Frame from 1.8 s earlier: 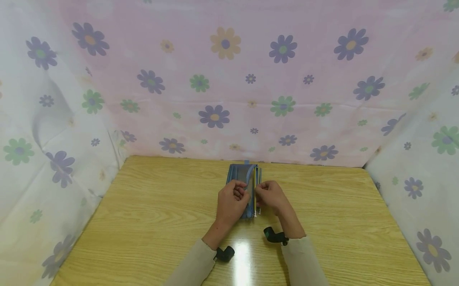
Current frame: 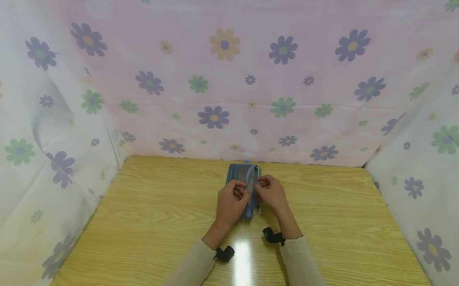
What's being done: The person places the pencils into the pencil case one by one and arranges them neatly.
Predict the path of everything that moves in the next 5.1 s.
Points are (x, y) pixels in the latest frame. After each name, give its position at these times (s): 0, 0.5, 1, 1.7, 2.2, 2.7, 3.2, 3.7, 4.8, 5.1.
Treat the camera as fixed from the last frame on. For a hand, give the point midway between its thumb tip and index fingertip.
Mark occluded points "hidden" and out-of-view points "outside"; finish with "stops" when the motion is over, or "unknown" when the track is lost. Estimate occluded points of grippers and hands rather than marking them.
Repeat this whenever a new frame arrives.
teal pencil: (260, 191) (260, 191) (260, 191) (260, 190) (269, 192) (270, 195) (272, 197) (268, 197) (255, 191) (254, 191)
right hand: (251, 183) (255, 182) (255, 183) (254, 187) (261, 190) (265, 196) (265, 197) (262, 193) (251, 183) (250, 183)

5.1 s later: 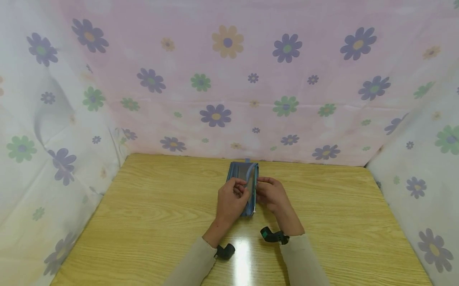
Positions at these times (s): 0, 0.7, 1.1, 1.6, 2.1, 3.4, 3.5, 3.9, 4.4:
left hand: (242, 187) (242, 187) (242, 187) (242, 187) (242, 187) (250, 187) (251, 187) (256, 191) (257, 194)
right hand: (252, 181) (250, 182) (248, 180) (249, 180) (251, 181) (270, 189) (272, 190) (276, 194) (276, 195)

